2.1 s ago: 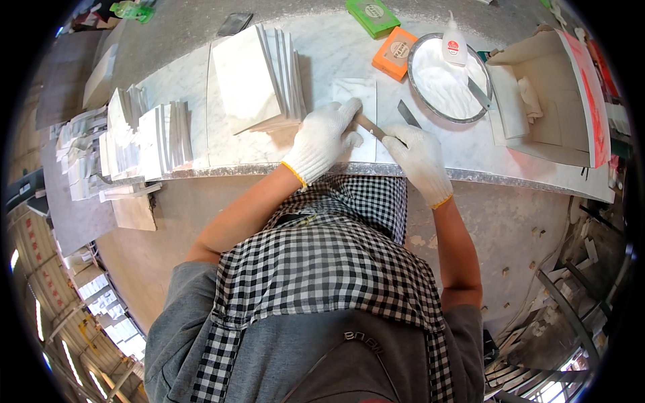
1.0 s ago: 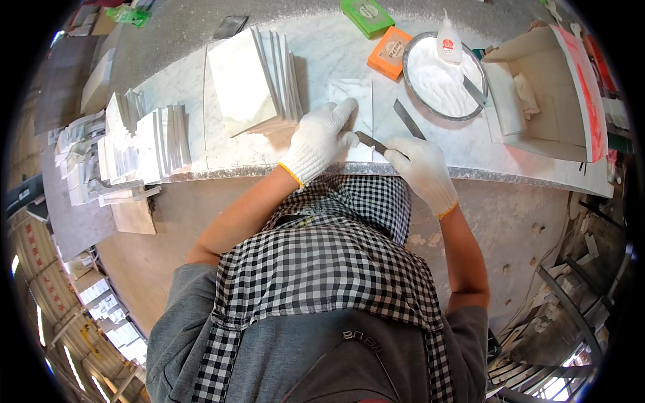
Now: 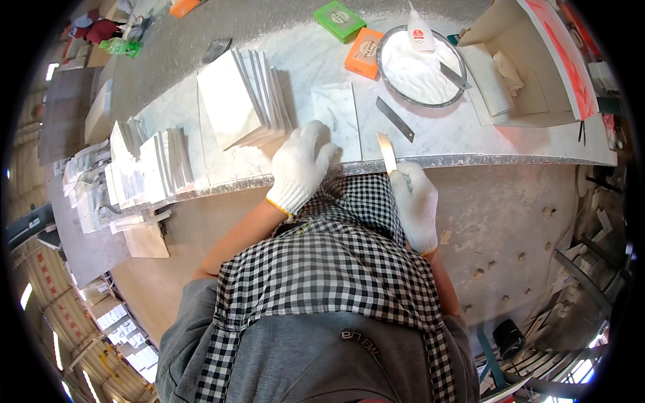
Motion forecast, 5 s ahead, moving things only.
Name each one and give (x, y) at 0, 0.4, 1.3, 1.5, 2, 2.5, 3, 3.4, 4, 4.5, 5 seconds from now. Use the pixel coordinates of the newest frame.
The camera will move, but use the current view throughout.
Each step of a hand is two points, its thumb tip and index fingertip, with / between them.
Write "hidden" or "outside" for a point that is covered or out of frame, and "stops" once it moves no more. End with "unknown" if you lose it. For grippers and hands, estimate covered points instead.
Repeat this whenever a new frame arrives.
white veined marble tile: (337, 121) (336, 121) (355, 112) (357, 105) (362, 114) (334, 100) (355, 105) (328, 83) (357, 68) (357, 64) (369, 64)
metal scraper blade: (387, 153) (365, 135) hidden hidden hidden (350, 144) (359, 148) (363, 151) (421, 87) (421, 87) (417, 90)
left hand: (331, 145)/(320, 131) (327, 135)/(313, 127) (351, 108)/(360, 106) (358, 103)/(365, 100) (358, 110)/(370, 108) (328, 95)/(340, 95) (349, 103)/(357, 99) (324, 81)/(333, 81) (353, 71)/(362, 65) (361, 65)/(367, 59) (374, 62)/(381, 60)
right hand: (394, 172)/(393, 171) (369, 155)/(369, 155) (387, 133)/(381, 120) (389, 120)/(381, 114) (394, 142)/(388, 127) (361, 158)/(355, 166) (368, 131)/(366, 110) (382, 163)/(373, 165) (435, 95)/(434, 90) (440, 96)/(436, 93) (430, 104)/(423, 99)

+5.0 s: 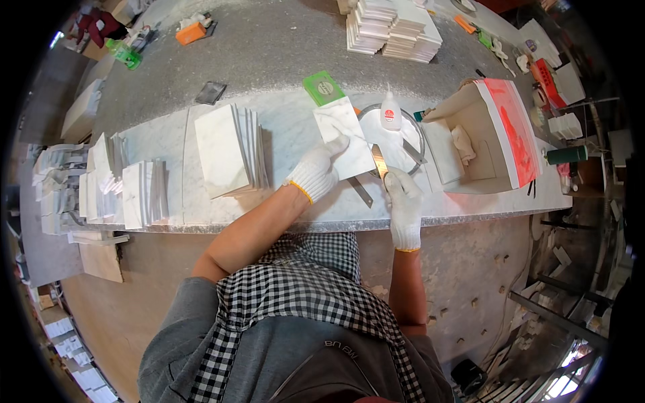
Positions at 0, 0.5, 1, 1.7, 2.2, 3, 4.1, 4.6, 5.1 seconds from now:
white veined marble tile: (344, 138) (344, 138) (344, 137) (345, 138) (345, 138) (346, 138) (362, 125) (368, 132) (348, 137)
metal scraper blade: (380, 162) (379, 161) (380, 161) (382, 158) (375, 151) (386, 152) (394, 171) stops
small glue bottle with red label: (390, 112) (390, 112) (390, 112) (390, 112) (390, 112) (390, 112) hidden hidden (401, 158)
left hand: (348, 136)/(353, 133) (347, 136)/(352, 132) (346, 136)/(352, 132) (348, 136)/(352, 131) (348, 135)/(354, 131) (349, 137)/(351, 130) (367, 130)/(358, 115) (364, 134)/(356, 117) (354, 135)/(356, 129)
right hand: (390, 175)/(384, 170) (389, 175)/(388, 168) (391, 176)/(391, 169) (395, 174)/(396, 166) (389, 162)/(386, 158) (398, 164)/(393, 160) (394, 108)/(409, 88) (396, 117)/(405, 97) (403, 167)/(409, 161)

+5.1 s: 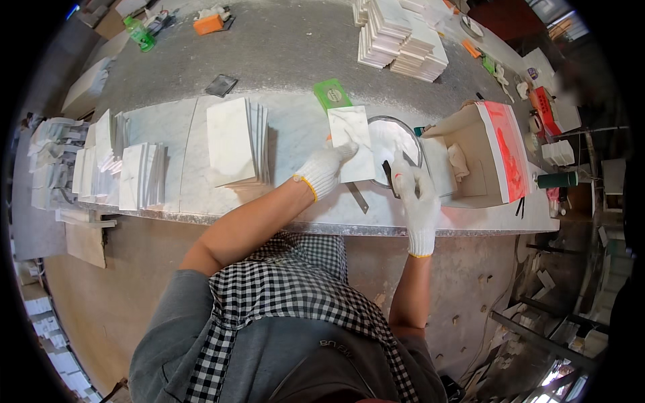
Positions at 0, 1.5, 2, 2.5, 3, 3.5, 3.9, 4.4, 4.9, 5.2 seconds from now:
white veined marble tile: (351, 143) (352, 142) (352, 143) (352, 142) (351, 139) (368, 120) (384, 112) (377, 115) (371, 113) (383, 115)
metal scraper blade: (389, 176) (389, 176) (389, 176) (389, 176) (389, 176) (390, 172) (398, 165) (404, 153) (401, 167) (409, 167)
small glue bottle with red label: (400, 166) (386, 169) (386, 168) (405, 157) (390, 123) stops
left hand: (357, 141)/(358, 136) (356, 143)/(352, 130) (356, 143)/(352, 130) (356, 143)/(353, 130) (355, 140)/(356, 132) (369, 128)/(368, 124) (379, 121)/(378, 120) (377, 117)/(374, 120) (371, 110)/(372, 113) (380, 114)/(385, 112)
right hand: (402, 175)/(407, 171) (394, 179)/(398, 176) (395, 180)/(399, 175) (409, 164)/(411, 161) (391, 126)/(397, 125) (395, 186)/(405, 181) (406, 173)/(403, 168) (411, 164)/(411, 158) (408, 177)/(408, 171) (412, 183)/(413, 175)

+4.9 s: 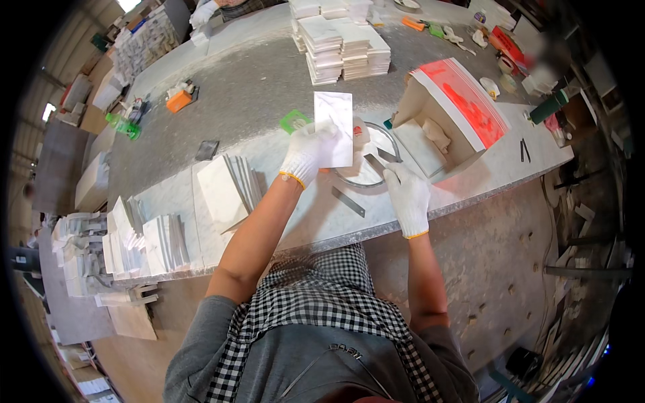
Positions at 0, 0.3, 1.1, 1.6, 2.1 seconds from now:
white veined marble tile: (334, 129) (349, 126) (305, 199) (310, 199) (300, 212)
metal scraper blade: (377, 165) (387, 161) (363, 186) (344, 189) (316, 167)
left hand: (332, 127)/(335, 128) (345, 126)/(350, 122) (312, 201)/(308, 208) (316, 207)/(302, 192) (331, 221)/(316, 199)
right hand: (389, 172)/(389, 166) (396, 176)/(396, 168) (379, 196)/(381, 182) (355, 201)/(360, 182) (333, 179)/(336, 161)

